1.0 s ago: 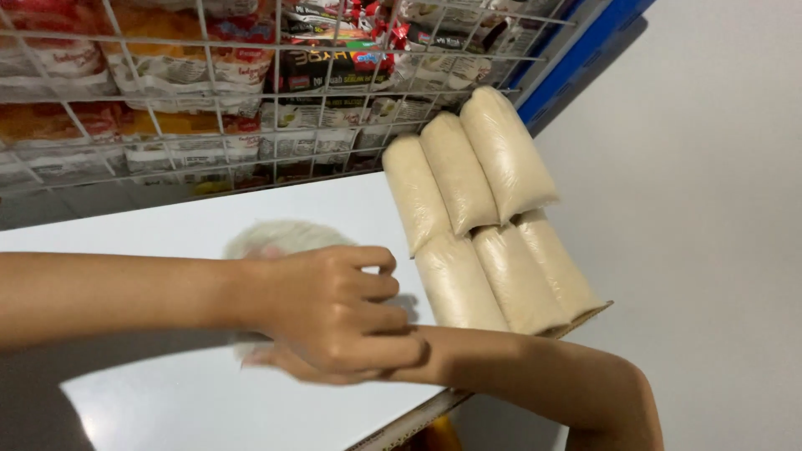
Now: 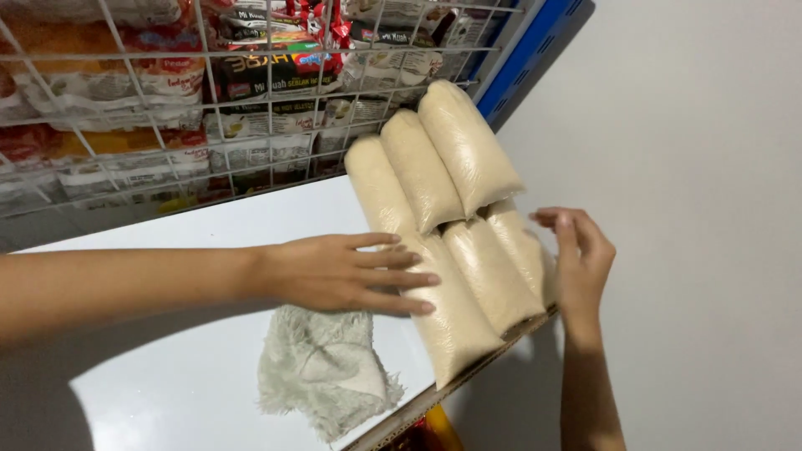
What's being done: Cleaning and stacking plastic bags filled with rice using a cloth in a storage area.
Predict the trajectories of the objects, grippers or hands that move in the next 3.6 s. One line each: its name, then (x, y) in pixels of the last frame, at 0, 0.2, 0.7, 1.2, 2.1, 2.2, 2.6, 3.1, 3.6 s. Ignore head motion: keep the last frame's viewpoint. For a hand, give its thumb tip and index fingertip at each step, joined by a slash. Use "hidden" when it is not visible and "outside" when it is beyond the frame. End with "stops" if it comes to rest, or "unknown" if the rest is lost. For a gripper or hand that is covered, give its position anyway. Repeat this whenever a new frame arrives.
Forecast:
pale green frayed cloth: (326, 366) (326, 366) (168, 355) (182, 368) stops
left hand: (388, 301)/(430, 306) (386, 346)/(438, 330) (177, 354)/(273, 302) (413, 351)/(478, 339) (429, 369)/(493, 348) (428, 372)/(495, 348) (431, 374)/(504, 336) (467, 367)/(518, 320) (452, 374)/(508, 342)
right hand: (545, 221)/(527, 219) (525, 222)/(518, 203) (542, 220)/(524, 217) (490, 124)/(469, 113) (526, 162)/(490, 163) (528, 158)/(495, 157) (523, 171)/(472, 191) (526, 177)/(488, 181) (513, 217)/(511, 187)

